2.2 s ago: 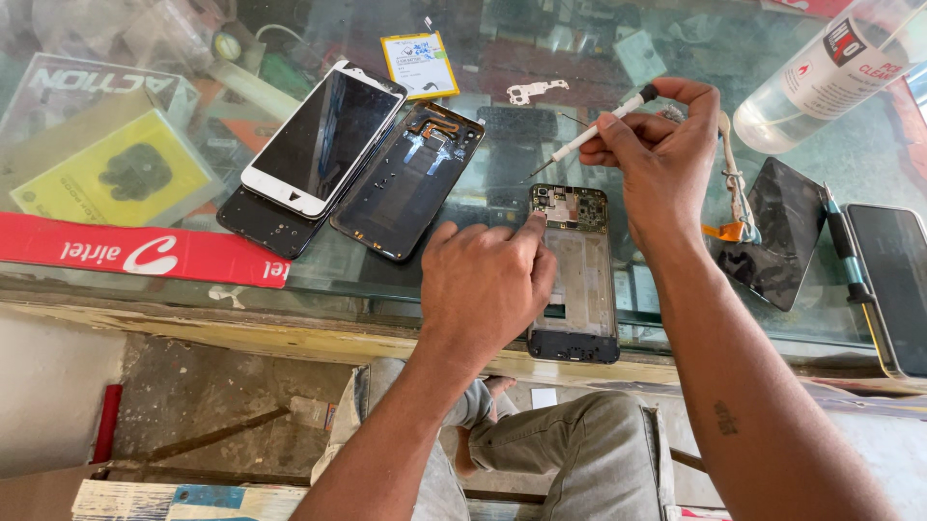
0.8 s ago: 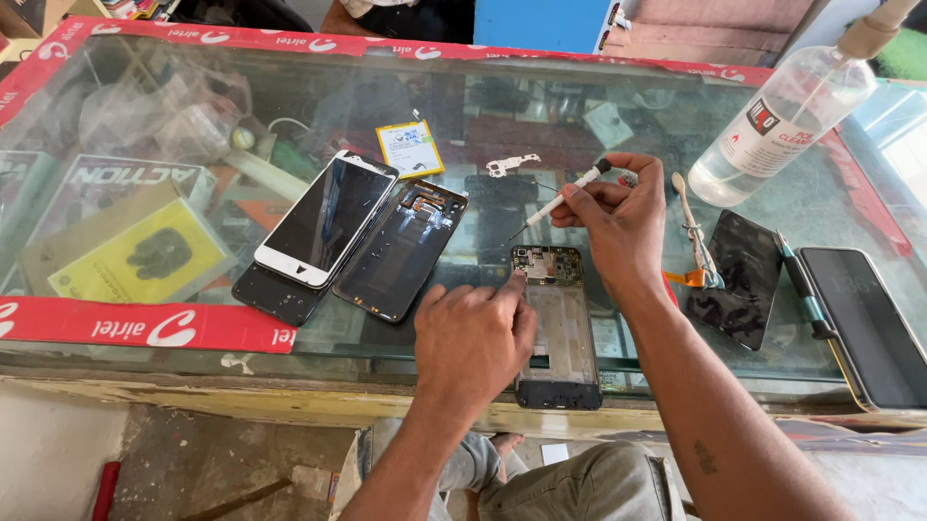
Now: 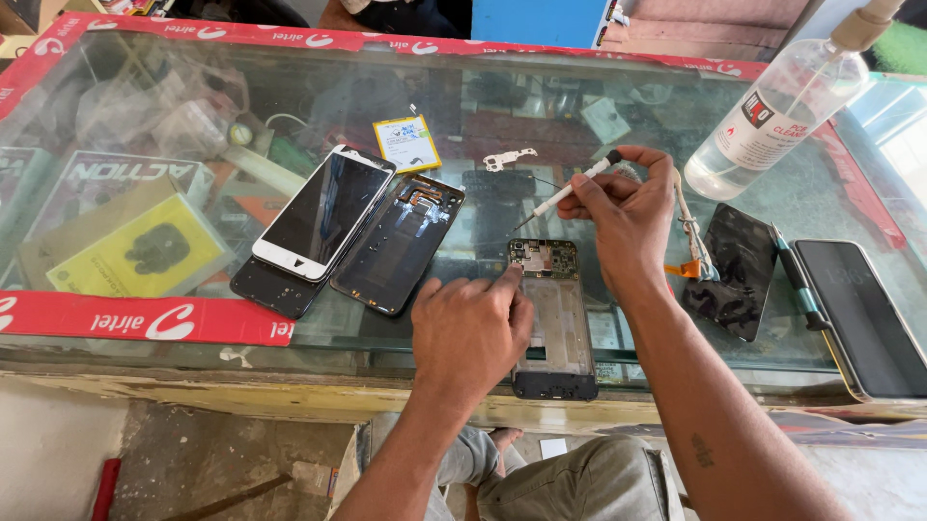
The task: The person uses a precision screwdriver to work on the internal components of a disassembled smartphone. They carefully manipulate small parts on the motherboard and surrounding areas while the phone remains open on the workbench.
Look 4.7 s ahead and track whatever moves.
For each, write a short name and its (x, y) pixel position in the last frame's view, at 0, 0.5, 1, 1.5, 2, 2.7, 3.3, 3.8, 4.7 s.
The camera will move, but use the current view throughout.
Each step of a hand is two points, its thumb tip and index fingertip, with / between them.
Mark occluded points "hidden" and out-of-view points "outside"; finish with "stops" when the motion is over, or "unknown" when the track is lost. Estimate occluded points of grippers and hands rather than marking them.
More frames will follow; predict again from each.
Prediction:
right hand: (582, 177)/(617, 153) (586, 177)/(624, 152) (582, 177)/(621, 154) (580, 179)/(620, 154) (580, 179)/(620, 154) (579, 179)/(619, 154) (577, 181)/(620, 154) (588, 173)/(632, 149) (558, 185)/(601, 155)

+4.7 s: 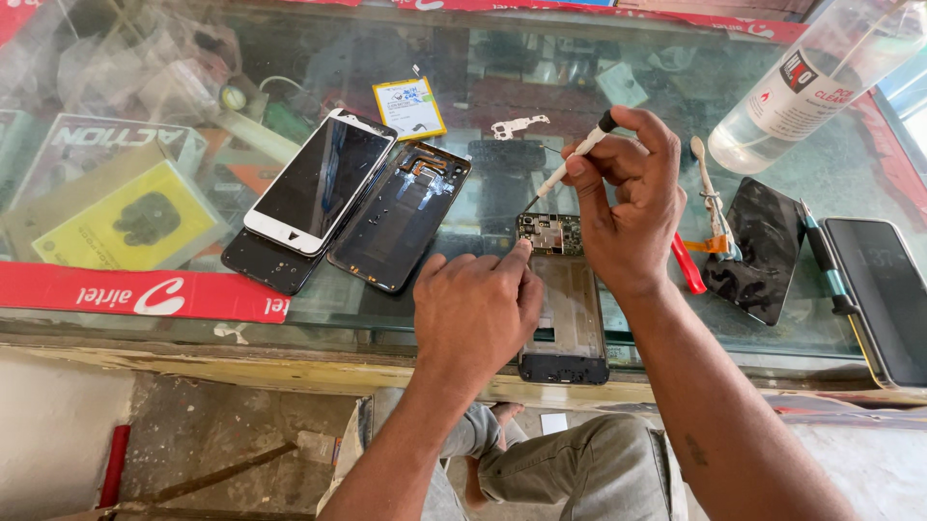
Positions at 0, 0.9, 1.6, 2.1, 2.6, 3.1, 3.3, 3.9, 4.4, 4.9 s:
white precision screwdriver with black cap: (568, 165) (569, 165) (551, 170) (545, 159) (537, 156) (555, 157) (550, 159) (554, 159) (551, 156) (538, 165)
right hand: (573, 154)/(623, 119) (574, 158)/(622, 123) (549, 170)/(589, 129) (538, 150)/(580, 101) (532, 161)/(571, 115) (520, 163)/(586, 107) (539, 169)/(591, 119) (528, 167)/(590, 107) (536, 153)/(578, 107) (529, 173)/(553, 117)

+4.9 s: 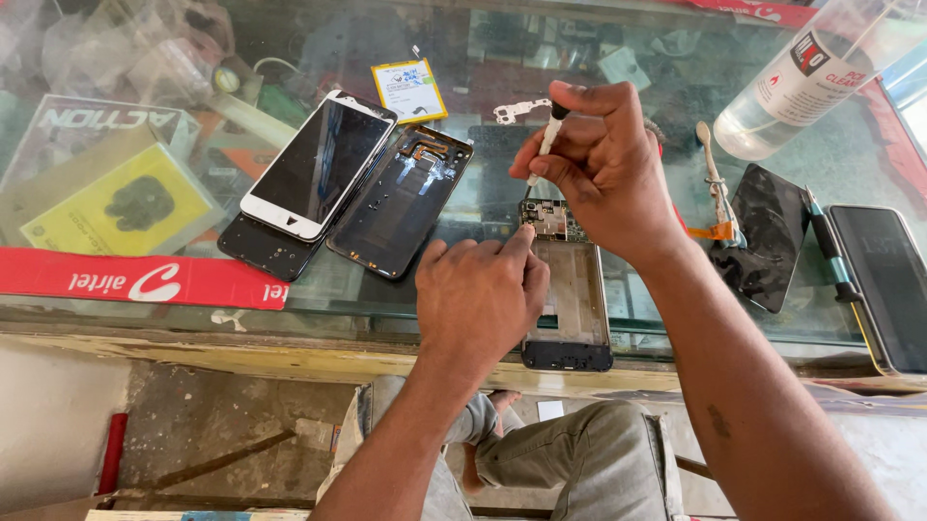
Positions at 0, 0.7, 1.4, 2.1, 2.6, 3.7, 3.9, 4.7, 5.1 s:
white precision screwdriver with black cap: (545, 149) (548, 147) (553, 141) (568, 143) (557, 144) (683, 199) (634, 192) (443, 146) (438, 148)
left hand: (530, 257)/(525, 232) (529, 253)/(526, 231) (527, 254)/(524, 230) (529, 255)/(526, 229) (528, 253)/(525, 229) (526, 254)/(527, 234) (528, 256)/(526, 233) (527, 271)/(514, 286) (528, 272)/(513, 288)
right hand: (535, 157)/(562, 98) (535, 155)/(577, 97) (537, 150)/(584, 94) (534, 150)/(606, 95) (540, 158)/(595, 99) (680, 187)/(754, 176) (657, 173)/(714, 162) (467, 121)/(496, 102) (465, 125)/(490, 107)

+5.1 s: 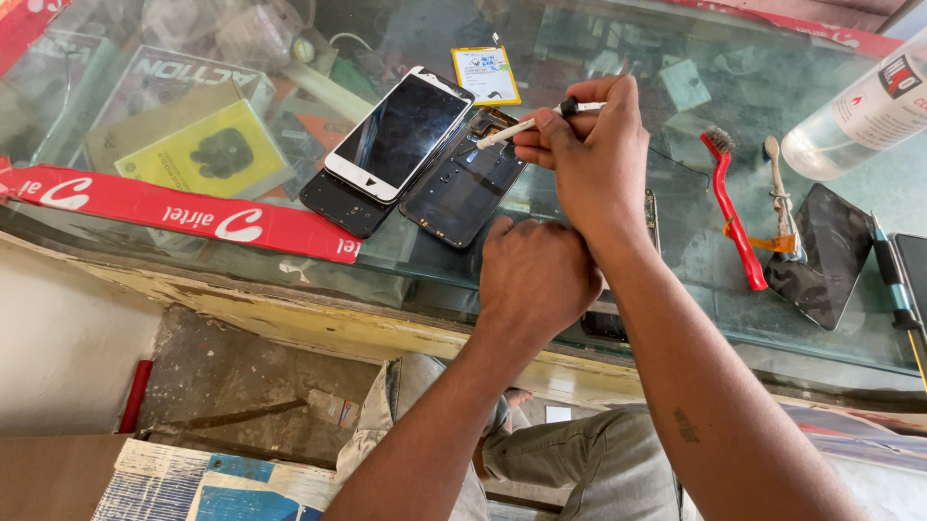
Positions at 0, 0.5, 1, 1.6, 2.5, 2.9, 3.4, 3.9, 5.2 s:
white precision screwdriver with black cap: (517, 129) (520, 129) (519, 130) (517, 131) (513, 132) (513, 133) (513, 131) (520, 130) (726, 206)
left hand: (585, 258)/(567, 272) (582, 255)/(565, 273) (585, 257)/(567, 273) (585, 258)/(567, 273) (585, 259)/(569, 275) (587, 259)/(568, 275) (590, 258)/(569, 277) (587, 253)/(570, 269) (596, 234)/(598, 202)
right hand: (548, 109)/(574, 94) (551, 109)/(579, 99) (549, 111)/(576, 100) (549, 109)/(576, 101) (546, 114)/(574, 102) (545, 114)/(573, 102) (548, 111)/(573, 102) (555, 111)/(583, 101) (777, 205)/(800, 208)

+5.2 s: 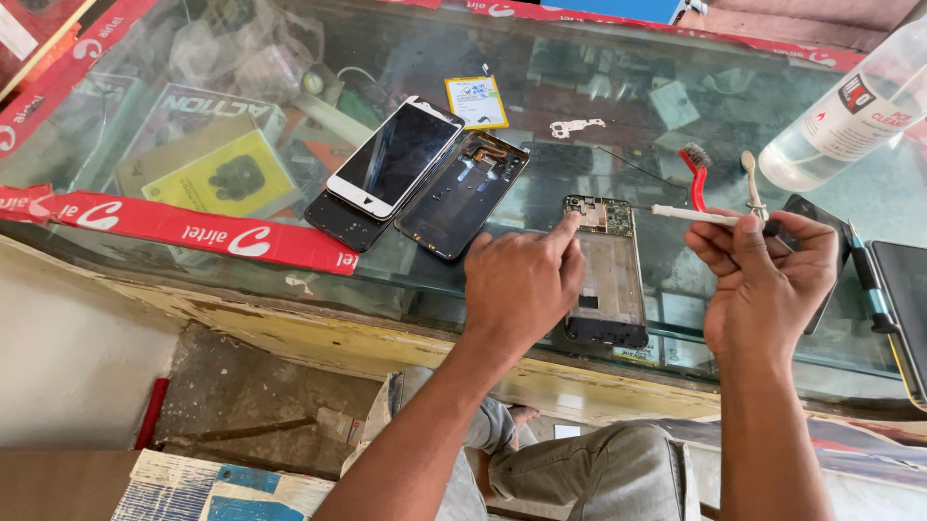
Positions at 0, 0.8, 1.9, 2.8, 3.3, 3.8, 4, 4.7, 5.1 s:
white precision screwdriver with black cap: (704, 217) (717, 220) (723, 218) (750, 219) (749, 219) (721, 221) (714, 225) stops
left hand: (574, 245)/(577, 215) (454, 182)/(457, 183) (614, 186)/(619, 186) (602, 188)/(610, 193) (611, 195)/(622, 202) (610, 260)/(604, 212) (605, 261)/(592, 217) (592, 255)/(599, 217) (587, 258)/(593, 222)
right hand: (751, 215)/(775, 217) (765, 219)/(789, 223) (765, 220)/(796, 236) (792, 229)/(821, 241) (790, 227)/(814, 246) (759, 222)/(793, 232) (758, 221)/(792, 233) (764, 226)/(791, 232) (764, 228)/(791, 234)

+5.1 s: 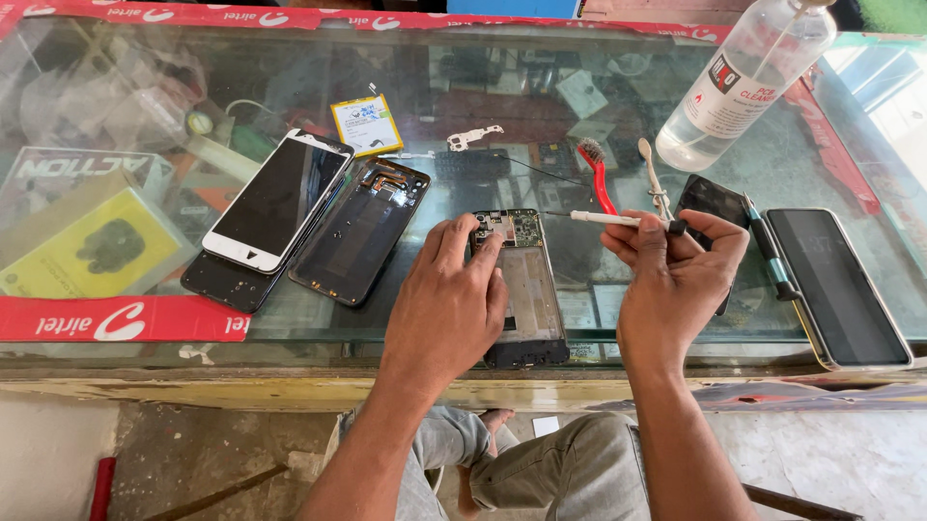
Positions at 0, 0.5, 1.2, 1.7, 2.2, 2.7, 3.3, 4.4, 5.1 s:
white precision screwdriver with black cap: (616, 220) (612, 220) (611, 219) (611, 219) (610, 218) (611, 217) (609, 220) (607, 221) (594, 236)
right hand: (656, 213)/(682, 215) (651, 213)/(679, 215) (652, 212)/(679, 214) (653, 213)/(679, 214) (651, 212)/(678, 213) (653, 211)/(680, 214) (652, 211)/(678, 213) (647, 212)/(676, 214) (613, 237)/(658, 245)

